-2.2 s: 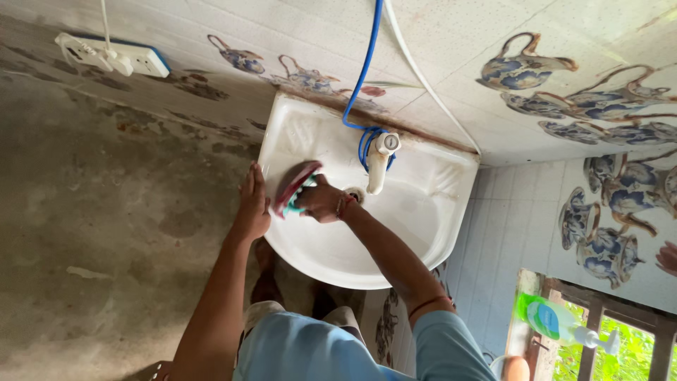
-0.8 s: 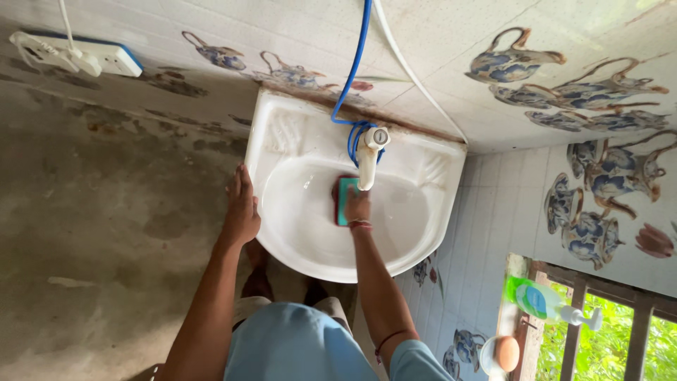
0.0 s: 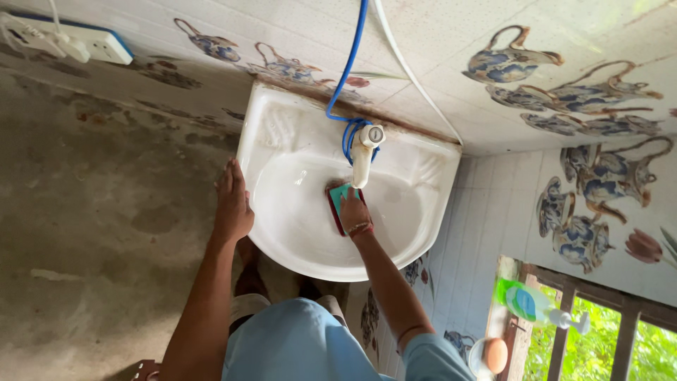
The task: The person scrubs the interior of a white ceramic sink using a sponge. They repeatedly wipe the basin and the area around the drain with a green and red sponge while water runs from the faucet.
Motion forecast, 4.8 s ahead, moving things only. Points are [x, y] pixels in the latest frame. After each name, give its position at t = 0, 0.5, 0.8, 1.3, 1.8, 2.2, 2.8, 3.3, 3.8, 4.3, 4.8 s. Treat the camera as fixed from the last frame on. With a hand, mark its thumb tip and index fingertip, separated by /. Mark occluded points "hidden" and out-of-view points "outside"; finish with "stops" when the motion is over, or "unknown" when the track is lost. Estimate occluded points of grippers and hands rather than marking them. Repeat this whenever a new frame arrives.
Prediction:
green and red scrub sponge: [346, 207] [340, 208] [342, 217] [339, 212] [342, 219] [336, 209] [351, 203] [336, 207] [338, 206] [327, 207] [341, 206]
right hand: [342, 198]/[350, 190] [336, 195]/[344, 189] [338, 201]/[348, 188] [334, 200]/[343, 194] [331, 205]/[341, 192] [328, 197]/[337, 189] [338, 201]/[337, 190] [330, 192]/[331, 187] [327, 197]/[331, 190] [328, 188]/[333, 183] [331, 200]/[333, 194]

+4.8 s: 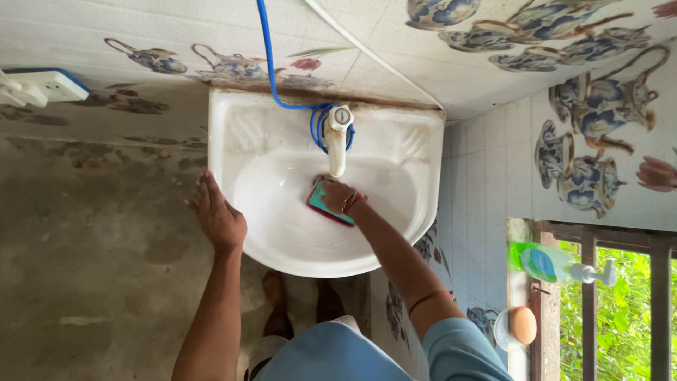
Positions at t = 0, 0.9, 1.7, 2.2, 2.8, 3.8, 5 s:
green and red scrub sponge: [334, 201] [316, 204] [334, 201] [319, 204] [331, 199] [328, 193] [313, 195]
right hand: [323, 197]/[324, 191] [313, 182]/[320, 185] [322, 198]/[328, 192] [313, 188]/[320, 187] [320, 195]/[326, 192] [318, 185]/[326, 181] [318, 178]/[320, 185]

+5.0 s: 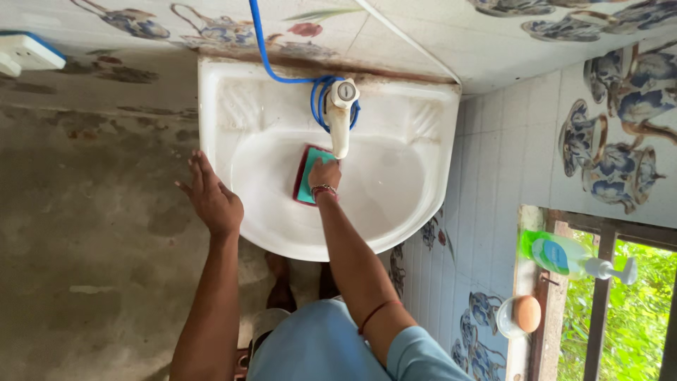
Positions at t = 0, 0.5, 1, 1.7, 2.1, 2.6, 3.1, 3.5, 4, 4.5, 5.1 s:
green and red scrub sponge: [315, 176] [325, 179] [322, 179] [328, 173] [321, 177] [326, 174] [331, 173] [327, 175] [334, 166] [333, 174] [334, 176]
right hand: [321, 158]/[323, 166] [316, 166]/[323, 166] [319, 160]/[324, 166] [315, 171]/[322, 167] [323, 158]/[326, 165] [319, 157]/[326, 155] [320, 162]/[328, 159] [327, 156]/[331, 161] [316, 167]/[324, 163] stops

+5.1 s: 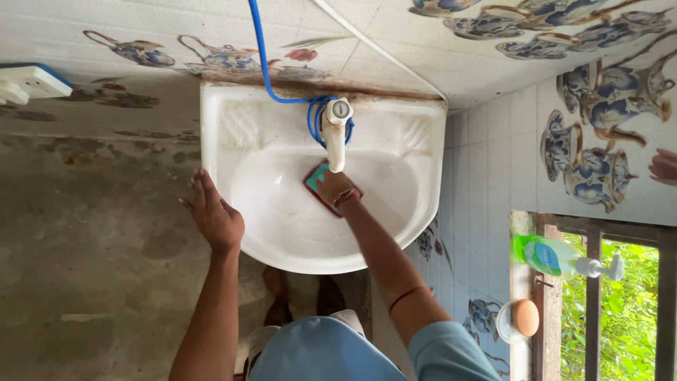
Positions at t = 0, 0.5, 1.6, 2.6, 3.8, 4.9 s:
green and red scrub sponge: [331, 188] [323, 188] [288, 197] [269, 206] [321, 234] [306, 228]
right hand: [315, 180]/[322, 176] [309, 180]/[313, 178] [274, 192]/[282, 191] [267, 190]/[274, 184] [309, 223]/[312, 216] [296, 214]/[300, 205]

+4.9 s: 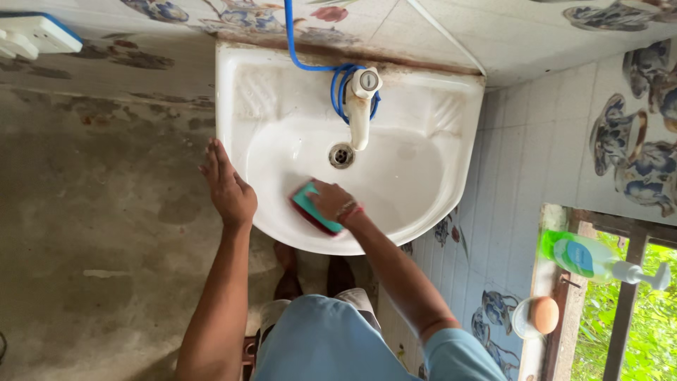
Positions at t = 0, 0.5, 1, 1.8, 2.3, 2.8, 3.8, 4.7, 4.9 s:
green and red scrub sponge: [319, 207] [354, 186] [347, 188] [358, 169] [336, 174] [348, 176] [341, 178] [319, 166] [301, 164]
right hand: [310, 193]/[315, 183] [343, 176]/[350, 165] [339, 177]/[346, 167] [341, 166]/[342, 156] [331, 155]/[337, 152] [337, 165]/[343, 159] [331, 165]/[334, 159] [313, 153]/[321, 155] [299, 159]/[307, 152]

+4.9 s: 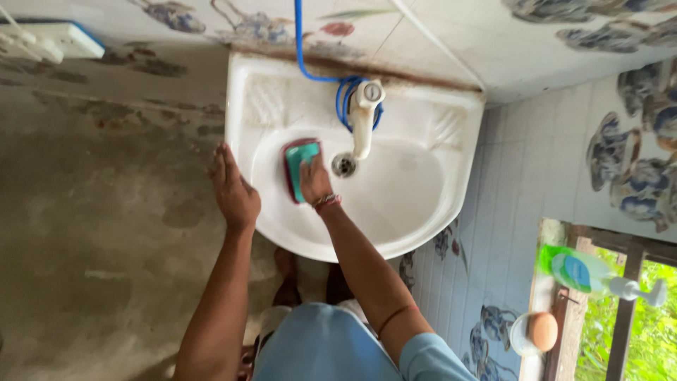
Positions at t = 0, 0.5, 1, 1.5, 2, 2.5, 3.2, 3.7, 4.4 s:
green and red scrub sponge: [304, 170] [377, 200] [317, 168] [378, 170] [367, 179] [331, 206] [362, 177] [334, 184] [365, 169]
right hand: [303, 165]/[310, 159] [368, 209]/[364, 197] [308, 169]/[313, 159] [360, 175]/[364, 171] [353, 174]/[362, 173] [317, 192]/[322, 189] [340, 178]/[348, 168] [341, 159]/[337, 170] [341, 179]/[352, 172]

